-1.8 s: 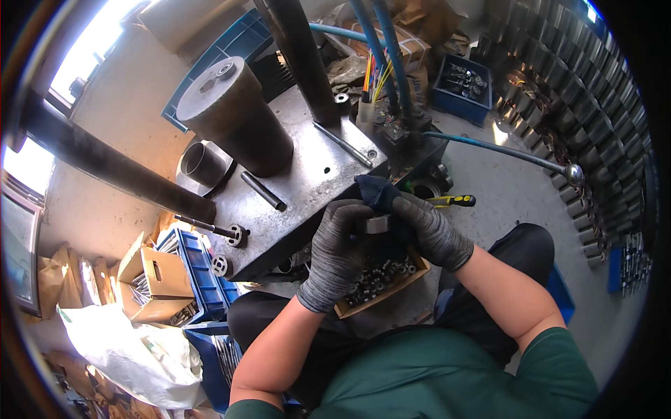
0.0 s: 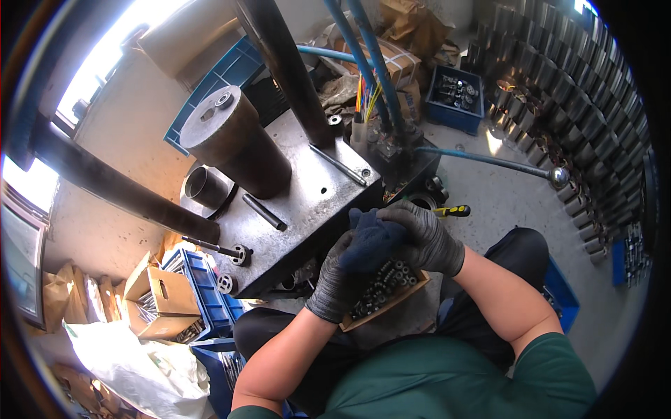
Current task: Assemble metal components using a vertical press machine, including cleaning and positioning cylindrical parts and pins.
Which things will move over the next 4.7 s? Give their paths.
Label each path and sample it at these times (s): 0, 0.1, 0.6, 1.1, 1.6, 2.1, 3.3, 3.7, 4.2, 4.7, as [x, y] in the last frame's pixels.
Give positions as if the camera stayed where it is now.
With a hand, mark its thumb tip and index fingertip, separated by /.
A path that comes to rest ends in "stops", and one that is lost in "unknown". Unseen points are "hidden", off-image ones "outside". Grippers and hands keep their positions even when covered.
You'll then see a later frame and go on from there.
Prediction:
dark blue cloth: [370, 241] [384, 214] [407, 232] stops
slotted metal disc: hidden [361, 237] [314, 204] [321, 202] [314, 206] [193, 127] [210, 110] [209, 109] [204, 115] [204, 115]
left hand: [371, 245]/[375, 226] [360, 241]/[367, 224] [313, 208]/[298, 189] [325, 207]/[314, 184] [319, 208]/[306, 187] [199, 127]/[186, 120] [218, 111]/[199, 104] [214, 114]/[192, 106] [322, 236]/[315, 229] [339, 215]/[330, 207]
right hand: [388, 242]/[383, 209] [399, 220]/[396, 190] [413, 216]/[411, 197] [386, 189]/[388, 181] [378, 197]/[376, 187] [370, 196]/[368, 192] [367, 198]/[363, 183] [375, 202]/[370, 190] [390, 283]/[381, 276] [373, 280]/[364, 262]

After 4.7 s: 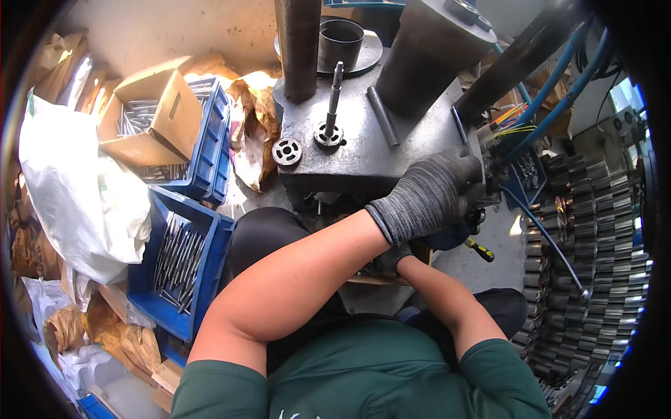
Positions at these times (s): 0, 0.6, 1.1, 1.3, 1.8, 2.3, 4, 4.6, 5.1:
slim steel shaft: [461, 130] [461, 130] [461, 130] [461, 130] [461, 130] [461, 130] [461, 130] [455, 138] [452, 191]
left hand: [478, 191]/[470, 178] [491, 196]/[481, 185] [492, 210]/[485, 197] [487, 216]/[481, 203] [487, 225]/[481, 214] [479, 196]/[474, 185] [425, 174]/[424, 139] [443, 203]/[439, 193] [439, 209]/[444, 211]
right hand: [368, 245]/[371, 224] [337, 243]/[340, 222] [364, 277]/[365, 254] [379, 287]/[377, 264] [378, 280]/[374, 254] [397, 260]/[395, 223] [448, 149]/[450, 136] [459, 167]/[465, 165] [477, 197]/[473, 189]

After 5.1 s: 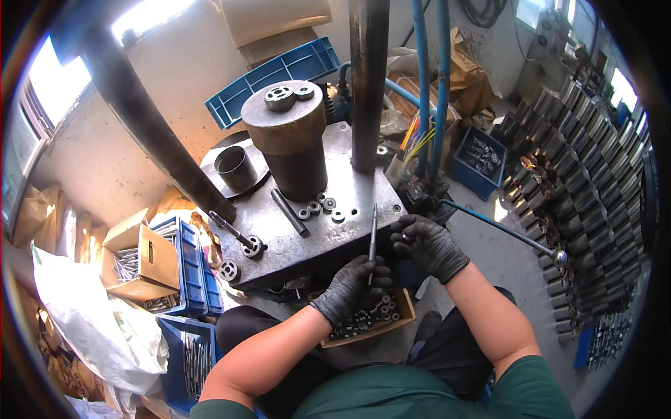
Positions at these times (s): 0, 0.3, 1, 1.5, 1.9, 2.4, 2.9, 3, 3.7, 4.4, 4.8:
slim steel shaft: [373, 241] [389, 257] [393, 269] [375, 250] [342, 269] [322, 254] [311, 248] [312, 245] [275, 82] [259, 70] [265, 75]
dark metal tube: [289, 213] [289, 213] [289, 213] [289, 213] [289, 213] [290, 210] [278, 186] [272, 177] [248, 32] [235, 26] [251, 28]
small metal ring: [406, 238] [404, 224] [395, 243] [363, 254] [339, 262] [321, 241] [307, 232] [305, 223] [264, 64] [252, 58] [260, 65]
left hand: [370, 261]/[380, 259] [394, 291]/[397, 282] [397, 295]/[401, 289] [386, 292]/[391, 282] [361, 278]/[362, 272] [339, 252]/[342, 251] [327, 253]/[324, 245] [321, 246]/[319, 236] [274, 80]/[276, 74] [271, 79]/[272, 71] [276, 81]/[275, 75]
right hand: [403, 232]/[399, 226] [412, 221]/[406, 209] [395, 230]/[386, 231] [371, 252]/[362, 257] [417, 237]/[414, 219] [525, 226]/[523, 216] [500, 252]/[512, 203] [499, 251]/[512, 207] [499, 255]/[505, 230] [503, 253]/[504, 230] [506, 256]/[505, 235]

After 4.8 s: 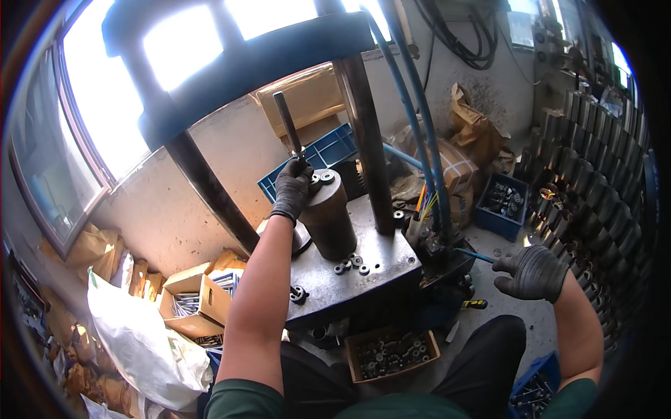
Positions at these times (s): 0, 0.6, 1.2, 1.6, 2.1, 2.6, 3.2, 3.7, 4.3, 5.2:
slotted metal disc: [313, 182] [313, 182] [313, 182] [313, 182] [313, 182] [313, 182] [308, 205] [337, 289] stops
slim steel shaft: [302, 163] [308, 159] [308, 163] [306, 167] hidden hidden [293, 198] hidden hidden hidden
dark metal tube: [287, 122] [296, 121] [293, 120] [289, 118] [295, 122] [288, 127] [246, 168] [309, 248] [295, 238] [291, 250]
round metal bearing: [327, 178] [327, 178] [327, 178] [327, 178] [327, 178] [327, 178] [327, 178] [327, 178] [358, 286] [384, 256]
left hand: [311, 166]/[310, 161] [315, 160]/[317, 160] [308, 154]/[308, 154] [307, 140]/[304, 142] [308, 143]/[300, 145] [306, 145]/[302, 144] [285, 183]/[285, 182] [328, 262]/[328, 260] [323, 254]/[322, 249] [314, 262]/[312, 253]
right hand: [500, 285]/[502, 268] [512, 328]/[516, 322] [516, 307]/[512, 301] [514, 299]/[509, 290] [509, 280]/[505, 274] [502, 280]/[498, 271] [502, 279]/[501, 270] [484, 279]/[485, 266] [360, 291]/[363, 283] [384, 264]/[388, 253]

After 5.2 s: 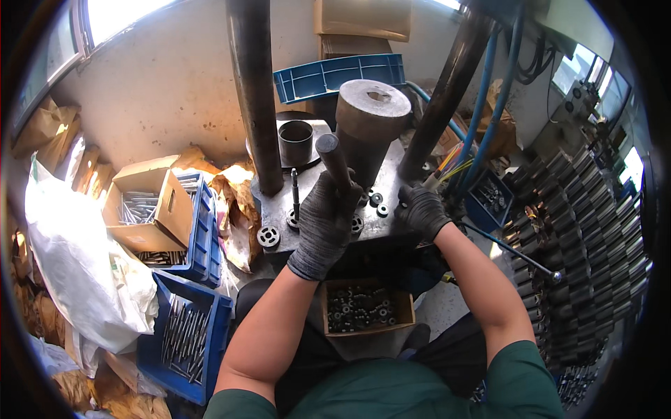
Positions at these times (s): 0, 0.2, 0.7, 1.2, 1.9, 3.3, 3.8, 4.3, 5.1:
slim steel shaft: hidden hidden hidden hidden [334, 229] hidden hidden [345, 212] [345, 212]
dark metal tube: [334, 162] [331, 161] [325, 158] [331, 183] [320, 187] hidden hidden [324, 176] [324, 176]
left hand: [358, 187]/[352, 175] [353, 186]/[347, 169] [350, 184]/[340, 158] [357, 205]/[352, 188] [331, 200]/[325, 186] [345, 207]/[344, 198] [351, 207]/[350, 194] [281, 226]/[273, 213] [276, 232]/[259, 212]
right hand: [397, 213]/[403, 202] [392, 207]/[393, 197] [346, 237]/[343, 229] [422, 321]/[417, 317] [450, 316]/[450, 313] [462, 293]/[463, 292] [472, 285]/[469, 285] [479, 276]/[475, 272] [459, 288]/[457, 289]

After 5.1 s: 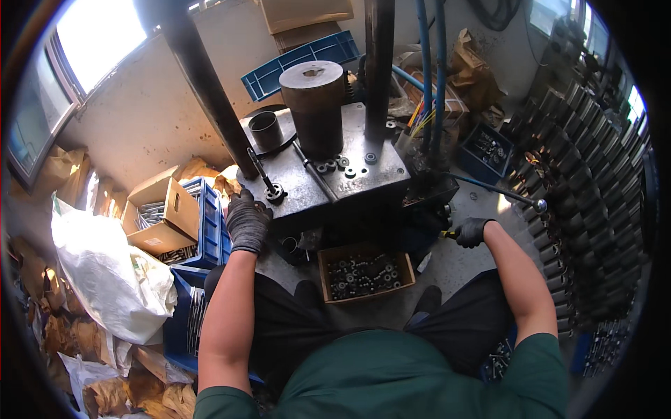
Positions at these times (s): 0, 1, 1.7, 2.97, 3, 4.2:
dark blue cloth: [417, 241] [413, 222] [419, 218] [442, 177] [428, 182] [395, 227]
slotted metal disc: hidden [331, 216] [379, 180] [406, 206] [404, 205] [407, 198]
left hand: [265, 211]/[248, 197] [335, 222]/[328, 216] [376, 186]/[369, 162] [410, 210]/[399, 179] [414, 210]/[403, 180] [409, 213]/[397, 176]
right hand: [459, 243]/[459, 245] [407, 202]/[407, 202] [434, 201]/[432, 197] [444, 191]/[437, 186] [438, 197]/[430, 191] [400, 220]/[402, 210]

